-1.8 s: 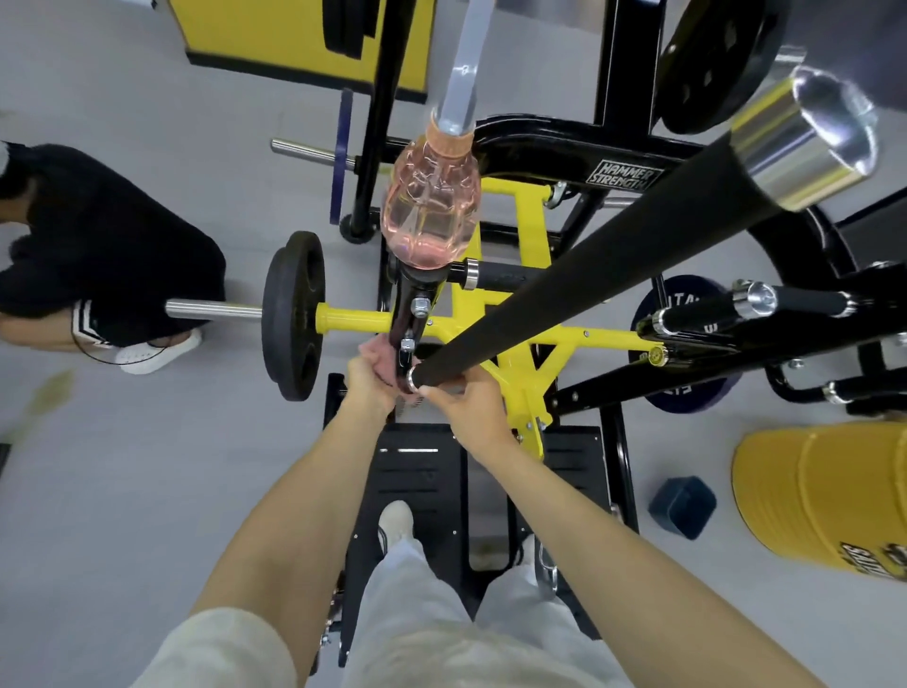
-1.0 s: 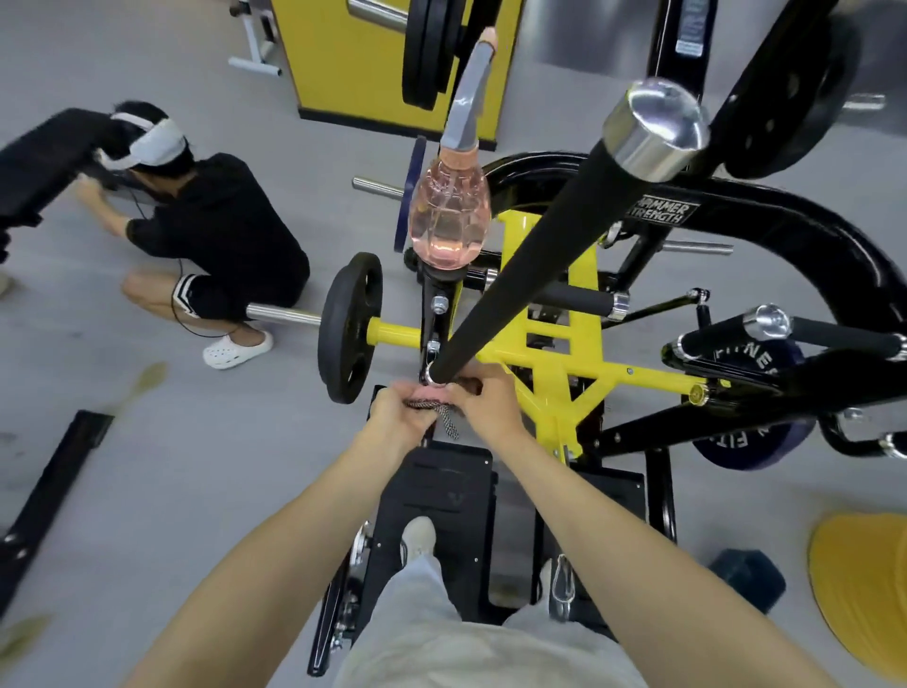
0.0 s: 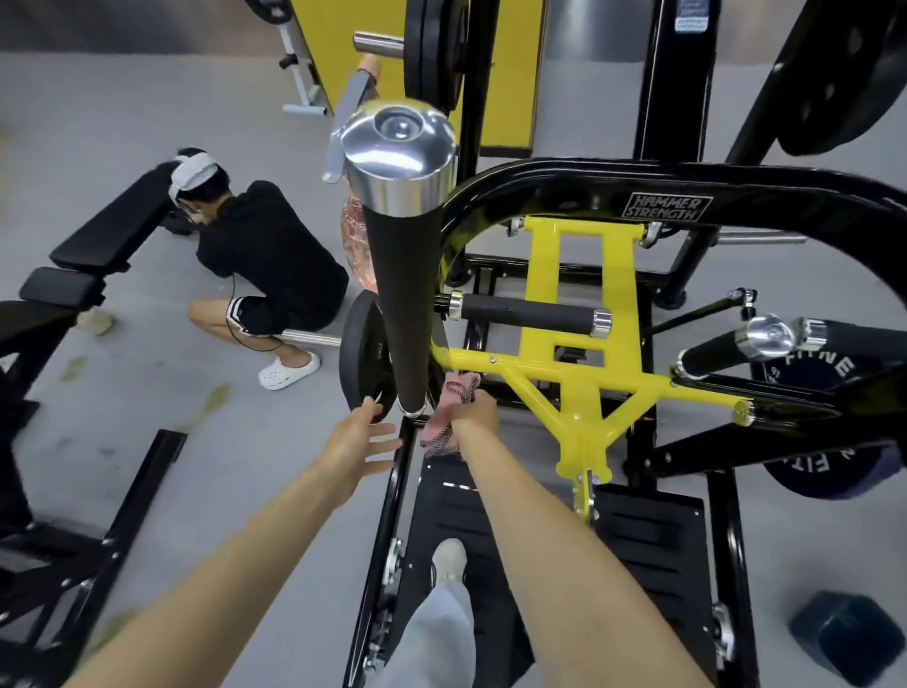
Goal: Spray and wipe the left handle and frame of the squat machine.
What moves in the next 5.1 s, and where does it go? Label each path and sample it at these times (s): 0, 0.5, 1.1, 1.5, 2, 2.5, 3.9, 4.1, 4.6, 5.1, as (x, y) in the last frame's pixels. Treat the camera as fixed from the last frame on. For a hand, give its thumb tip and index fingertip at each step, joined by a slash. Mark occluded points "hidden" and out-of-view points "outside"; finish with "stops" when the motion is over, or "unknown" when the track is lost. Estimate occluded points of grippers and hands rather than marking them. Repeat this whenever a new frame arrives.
pink spray bottle: (356, 230) (356, 230) (356, 230) (356, 230) (356, 230) (356, 230) (501, 559) (572, 523) (539, 438) (534, 447)
pink cleaning cloth: (449, 409) (419, 413) (416, 427) (433, 433) (551, 428) (519, 379) (559, 484) (587, 500) (567, 511) (550, 510)
left hand: (370, 401)/(388, 413) (357, 404)/(380, 417) (361, 395)/(385, 405) (418, 446)/(436, 450) (439, 430)/(447, 438) (393, 217)/(338, 185) (527, 501)/(520, 491) (590, 438)/(580, 433) (589, 355)/(572, 355) (568, 390)/(567, 378)
right hand: (447, 410)/(453, 403) (424, 405)/(411, 410) (418, 421)/(417, 405) (437, 433)/(429, 411) (540, 405)/(540, 407) (514, 354)/(512, 356) (550, 448)/(547, 465) (564, 459)/(555, 473) (533, 417)/(525, 445) (528, 436)/(517, 449)

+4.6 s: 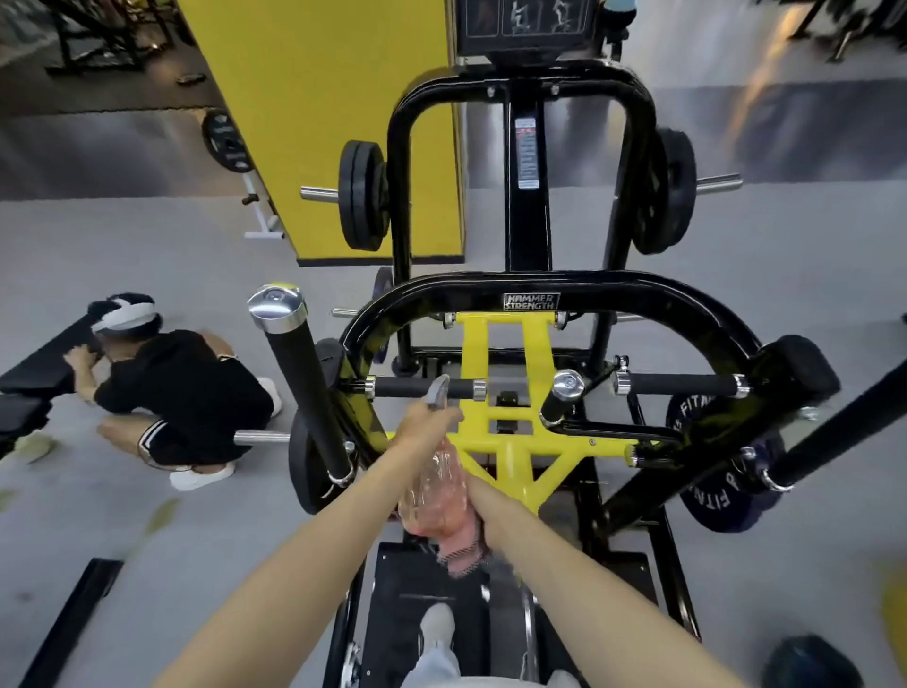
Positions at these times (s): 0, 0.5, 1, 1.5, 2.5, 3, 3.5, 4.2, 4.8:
pink spray bottle: (434, 482) (432, 491) (408, 493) (413, 503) (255, 486) (286, 344) (291, 344) (313, 336) (313, 336)
pink cleaning cloth: (462, 542) (459, 550) (445, 549) (461, 539) (441, 496) (427, 451) (429, 452) (427, 465) (435, 451)
left hand: (460, 412)/(451, 414) (451, 440)/(447, 431) (408, 432)/(405, 435) (399, 444)/(393, 443) (255, 436)/(248, 428) (292, 287)/(295, 292) (298, 275)/(299, 277) (282, 424)/(268, 423) (461, 417)/(459, 426)
right hand: (429, 467)/(427, 492) (436, 487)/(431, 502) (420, 491)/(417, 512) (456, 494)/(454, 507) (425, 463)/(437, 473) (422, 436)/(421, 437) (421, 435)/(425, 437) (419, 452)/(425, 451) (449, 439)/(435, 439)

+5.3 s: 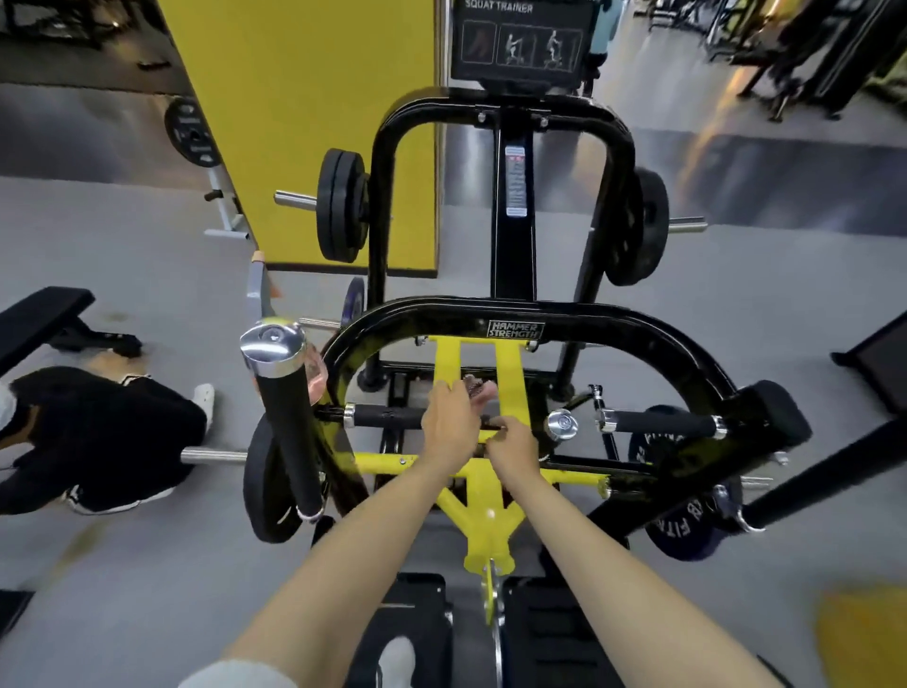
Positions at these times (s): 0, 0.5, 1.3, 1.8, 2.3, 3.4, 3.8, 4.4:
pink cleaning cloth: (478, 392) (420, 393) (397, 393) (392, 362) (363, 413) (355, 407) (391, 424) (388, 443)
left hand: (479, 396)/(462, 393) (412, 406)/(408, 389) (392, 425)/(398, 392) (395, 378)/(398, 366) (411, 398)/(402, 395) (394, 402)/(406, 392) (378, 461)/(385, 431) (387, 463)/(382, 439)
right hand: (496, 445)/(487, 425) (467, 425)/(468, 410) (464, 425)/(464, 418) (470, 425)/(465, 417) (465, 425)/(466, 415) (459, 426)/(464, 413) (466, 423)/(466, 415) (468, 422)/(466, 415)

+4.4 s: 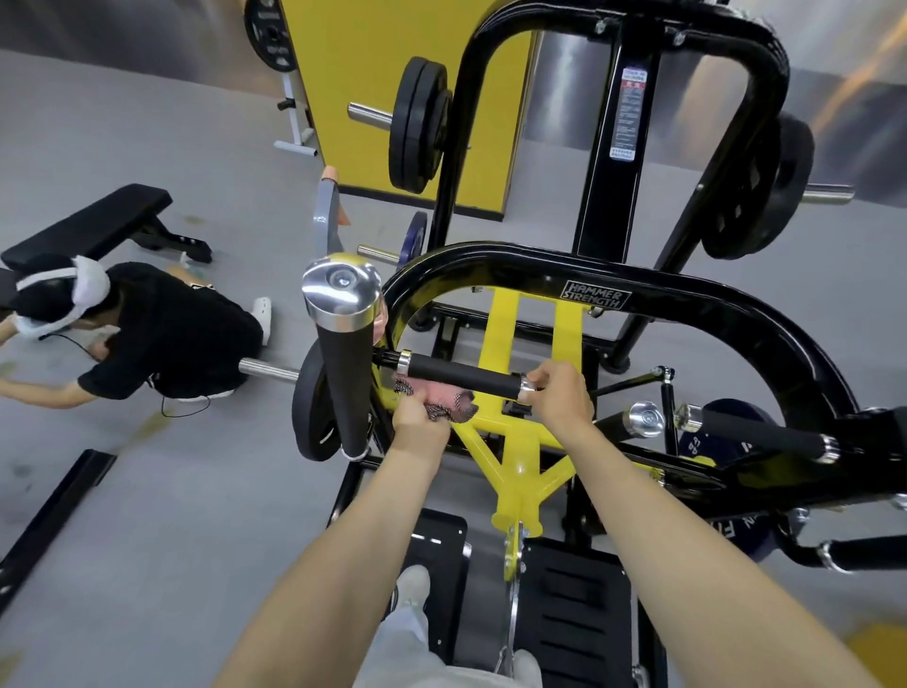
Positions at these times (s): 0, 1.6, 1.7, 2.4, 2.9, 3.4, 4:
pink cleaning cloth: (439, 397) (446, 386) (457, 374) (484, 367) (500, 366) (517, 374) (529, 343)
left hand: (436, 418)/(434, 393) (402, 381)/(403, 383) (441, 361)/(442, 361) (540, 393)/(533, 398) (535, 401)/(521, 397) (512, 427)/(532, 402) (497, 357)/(534, 323)
right hand: (529, 391)/(528, 383) (525, 395)/(528, 386) (527, 394)/(525, 384) (573, 417)/(567, 390) (568, 435)/(576, 395) (573, 430)/(581, 398) (554, 438)/(548, 419)

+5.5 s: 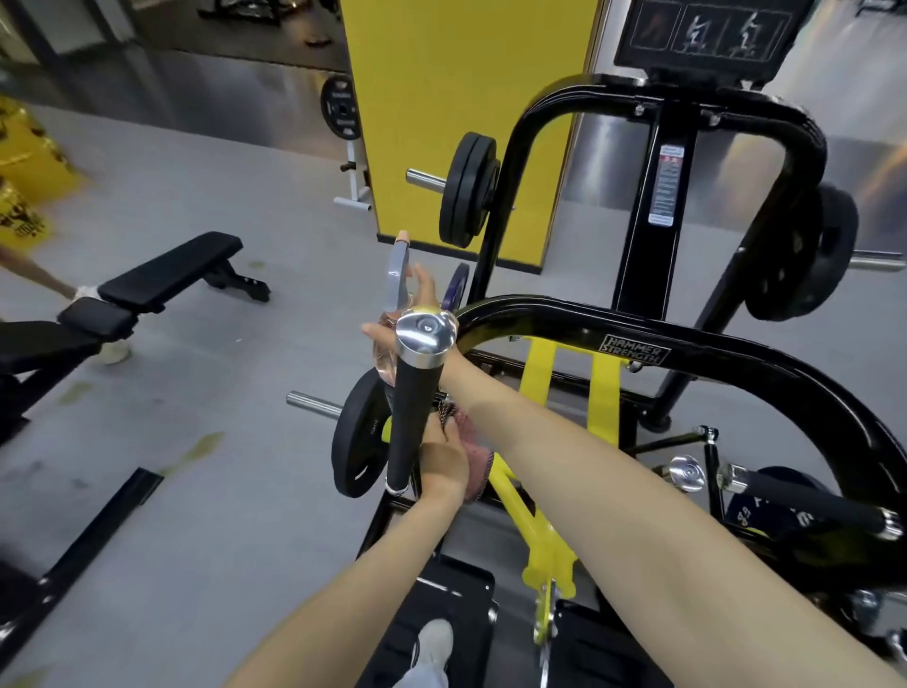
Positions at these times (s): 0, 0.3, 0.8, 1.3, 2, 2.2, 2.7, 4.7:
pink spray bottle: (393, 345) (419, 362) (468, 395) (486, 467) (501, 465) (530, 476) (536, 491) (556, 497)
pink cleaning cloth: hidden hidden (452, 498) (445, 515) (453, 514) (459, 506) (423, 404) (457, 446)

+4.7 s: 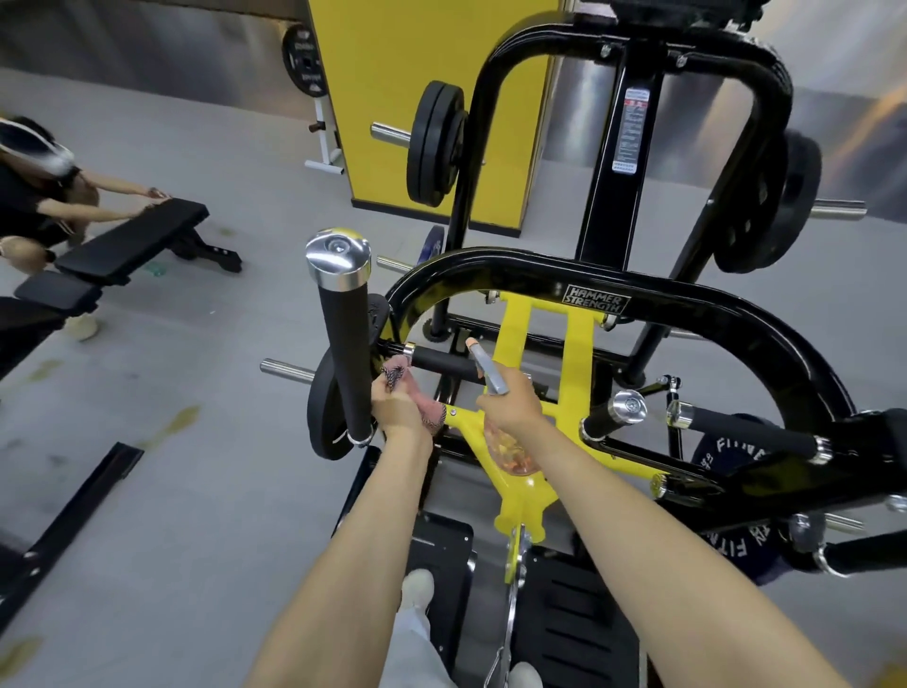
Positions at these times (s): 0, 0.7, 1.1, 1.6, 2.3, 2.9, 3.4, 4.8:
pink spray bottle: (509, 437) (462, 483) (374, 447) (360, 442) (356, 445) (358, 445) (372, 447) (360, 449)
pink cleaning cloth: (415, 394) (292, 464) (303, 312) (357, 324) (391, 318) (348, 311) (341, 347) (350, 316)
left hand: (404, 380)/(407, 373) (293, 441)/(294, 441) (299, 319)/(314, 303) (351, 341)/(379, 326) (383, 319)/(401, 300) (351, 297)/(363, 301) (337, 343)/(352, 345) (359, 368)/(394, 366)
right hand: (484, 401)/(475, 383) (447, 428)/(443, 413) (394, 398)/(400, 373) (390, 394)/(385, 378) (385, 390)/(377, 381) (388, 385)/(379, 379) (386, 386)/(415, 382) (388, 387)/(381, 384)

